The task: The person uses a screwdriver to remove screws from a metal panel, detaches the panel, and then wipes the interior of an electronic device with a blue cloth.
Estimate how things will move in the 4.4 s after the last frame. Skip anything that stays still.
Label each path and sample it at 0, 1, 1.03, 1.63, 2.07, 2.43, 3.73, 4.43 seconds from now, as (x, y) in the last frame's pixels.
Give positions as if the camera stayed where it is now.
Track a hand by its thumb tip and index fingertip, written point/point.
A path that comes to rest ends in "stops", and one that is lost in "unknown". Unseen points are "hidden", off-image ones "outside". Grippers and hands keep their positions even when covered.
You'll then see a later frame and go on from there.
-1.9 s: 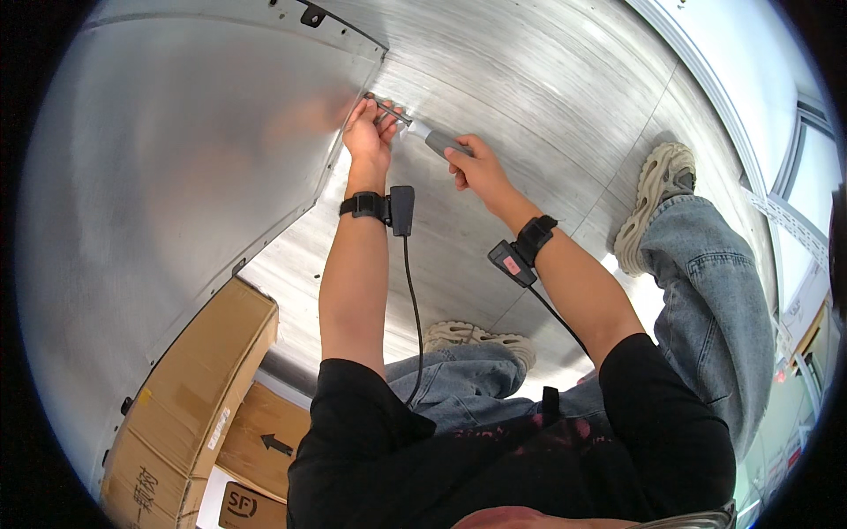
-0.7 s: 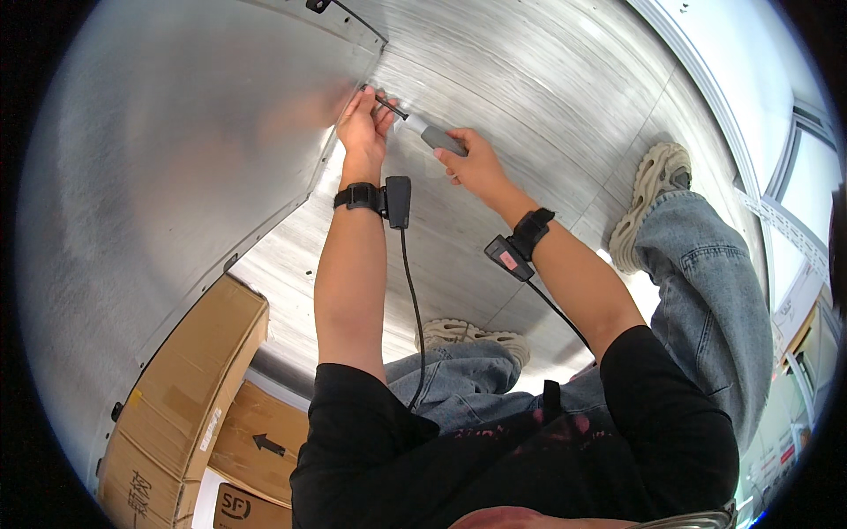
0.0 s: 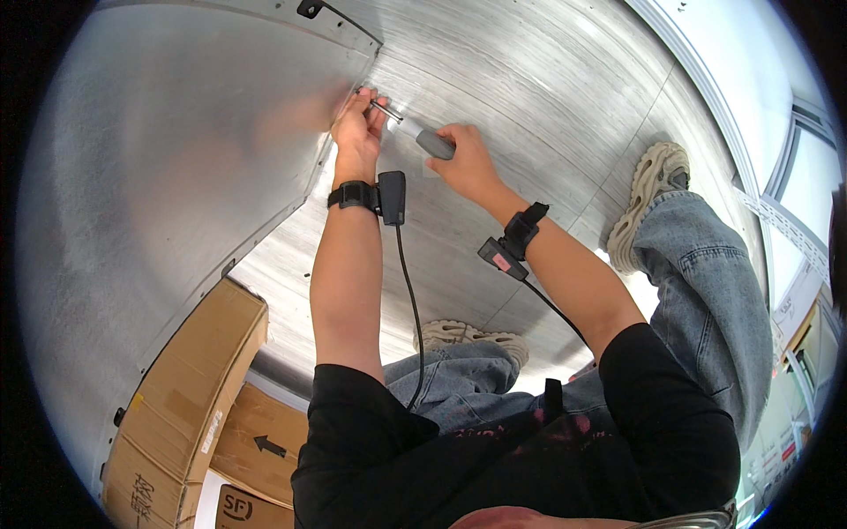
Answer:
right hand: (430, 158)/(443, 127) (424, 156)/(431, 133) (421, 158)/(430, 138) (418, 158)/(424, 142) (418, 165)/(429, 142) (422, 165)/(431, 143) (413, 166)/(427, 152) (416, 156)/(424, 147)

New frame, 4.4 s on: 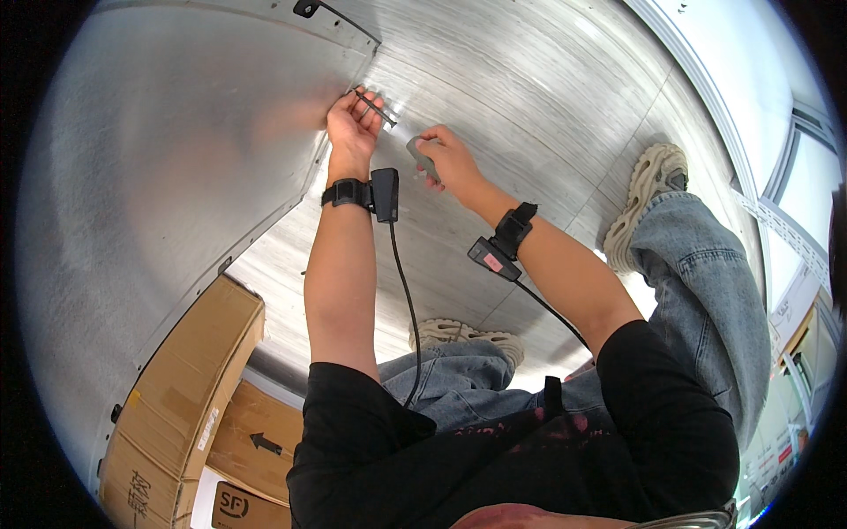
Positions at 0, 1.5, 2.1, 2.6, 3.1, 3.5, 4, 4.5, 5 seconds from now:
grey-handled screwdriver: (404, 134) (401, 134) (422, 143) (578, 92) (644, 74) (642, 78) (534, 90) (407, 178) (372, 193)
small dark screw: (355, 90) (353, 90) (362, 88) (504, 18) outside outside hidden hidden hidden
left hand: (350, 93)/(362, 88) (351, 95)/(362, 90) (361, 92)/(371, 89) outside/(501, 6) outside outside (504, 35)/(512, 39) (354, 143)/(366, 134) (323, 160)/(330, 154)
right hand: (412, 154)/(420, 146) (410, 154)/(421, 147) (439, 157)/(440, 154) (590, 120)/(583, 115) (647, 95)/(644, 95) (645, 98)/(642, 97) (540, 119)/(540, 111) (424, 201)/(426, 186) (393, 208)/(396, 201)

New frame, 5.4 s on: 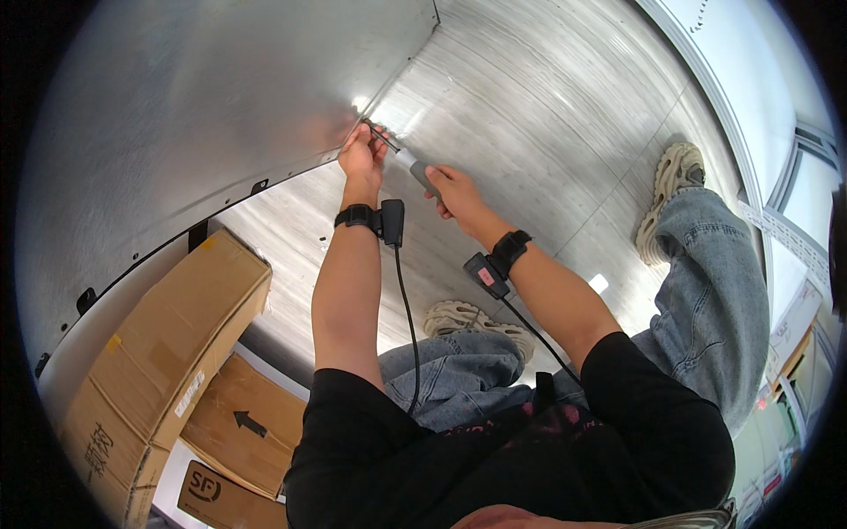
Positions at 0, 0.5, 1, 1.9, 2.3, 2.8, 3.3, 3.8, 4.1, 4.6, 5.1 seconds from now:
right hand: (430, 168)/(423, 176) (426, 172)/(436, 155) (422, 176)/(425, 171) (422, 159)/(420, 166) (421, 162)/(425, 157) (415, 176)/(418, 169) (420, 171)/(421, 161) (412, 180)/(412, 173) (411, 191)/(416, 166) (414, 191)/(417, 161) (411, 186)/(413, 175)

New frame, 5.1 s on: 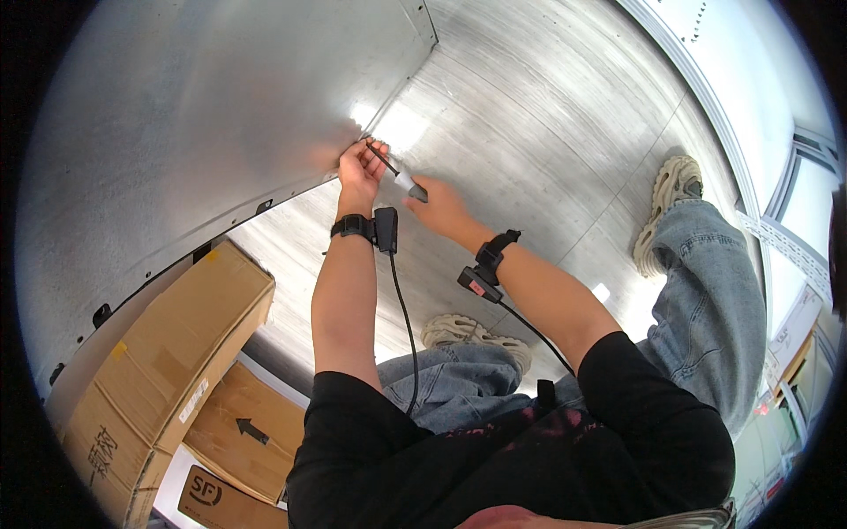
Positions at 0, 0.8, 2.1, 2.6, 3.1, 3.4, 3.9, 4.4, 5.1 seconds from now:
grey-handled screwdriver: (404, 180) (405, 182) (401, 185) (400, 189) (488, 123) hidden hidden hidden hidden
vented metal panel: (188, 122) (188, 122) (188, 122) (188, 122) (188, 122) (188, 122) (173, 49) (200, 16) (219, 74)
left hand: (361, 141)/(371, 139) (360, 142)/(369, 139) (364, 143)/(373, 142) (364, 144)/(372, 146) (368, 145)/(376, 142) (371, 144)/(376, 145) (343, 109)/(353, 110) (326, 69)/(337, 65) (314, 98)/(327, 94)
right hand: (411, 202)/(413, 190) (411, 209)/(419, 187) (409, 212)/(420, 191) (403, 213)/(413, 195) (446, 142)/(464, 139) unknown

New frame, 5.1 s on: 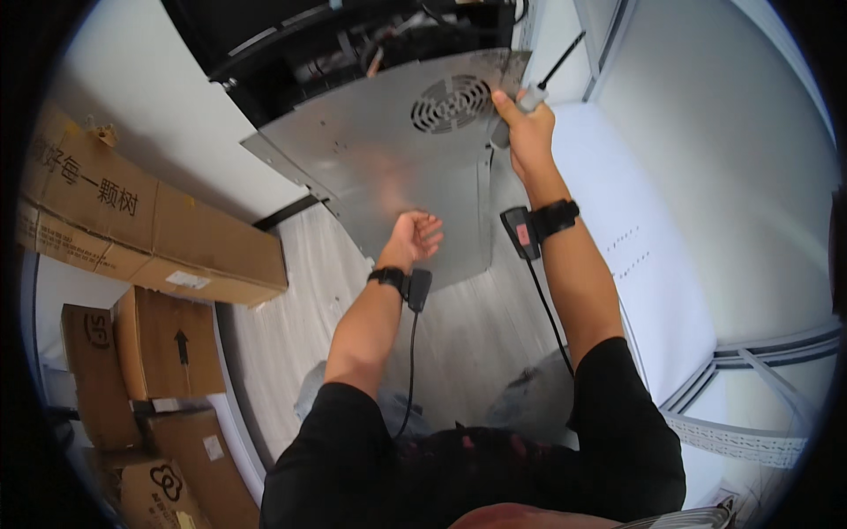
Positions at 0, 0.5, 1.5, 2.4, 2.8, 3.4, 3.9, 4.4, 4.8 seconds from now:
grey-handled screwdriver: (533, 98) (567, 107) (743, 166) (748, 225) (731, 239) (720, 254) (665, 233) (646, 218) (645, 221)
vented metal panel: (397, 165) (433, 168) (592, 173) (629, 192) (629, 206) (630, 208) (612, 183) (603, 168) (596, 167)
left hand: (427, 216)/(433, 219) (440, 229)/(443, 235) (491, 251)/(496, 252) (475, 155)/(479, 159) (503, 149)/(501, 155) (519, 135)/(513, 139) (529, 160)/(533, 166) (545, 153)/(547, 156) (544, 158)/(549, 162)
right hand: (496, 93)/(504, 92) (527, 101)/(530, 99) (729, 134)/(722, 135) (727, 207)/(732, 204) (707, 223)/(718, 219) (698, 232)/(712, 235) (649, 210)/(661, 212) (632, 195)/(642, 201) (631, 200)/(641, 205)

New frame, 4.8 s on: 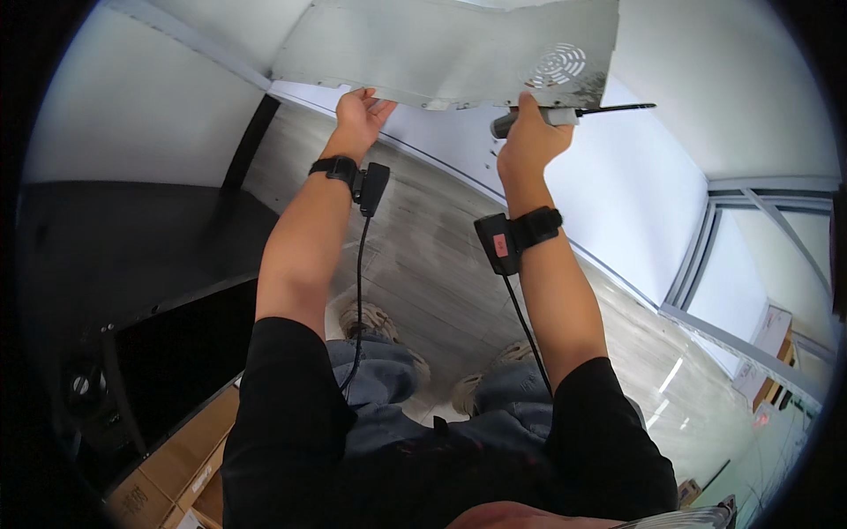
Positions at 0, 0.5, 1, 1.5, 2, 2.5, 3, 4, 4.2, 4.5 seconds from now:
grey-handled screwdriver: (564, 116) (573, 141) (584, 164) (587, 179) (576, 201) (595, 203) (631, 187) (600, 196) (604, 198) hidden
vented metal panel: (443, 50) (437, 66) (439, 77) (439, 65) stops
small dark screw: hidden (448, 150) (488, 178) (487, 180) (488, 181) hidden hidden hidden hidden hidden
left hand: (362, 92)/(371, 91) (443, 149)/(444, 146) (484, 184)/(487, 175) (484, 183)/(486, 171) (482, 184)/(482, 168) (525, 200)/(510, 201) (572, 209)/(568, 196) (574, 208)/(568, 216) (571, 214)/(568, 219) (544, 150)/(532, 173)
right hand: (524, 93)/(545, 90) (533, 121)/(546, 118) (546, 149)/(556, 148) (553, 162)/(563, 160) (547, 183)/(554, 179) (572, 205)/(583, 203) (597, 185)/(606, 188) (584, 201)/(591, 206) (612, 178)/(624, 183) (600, 125)/(612, 116)

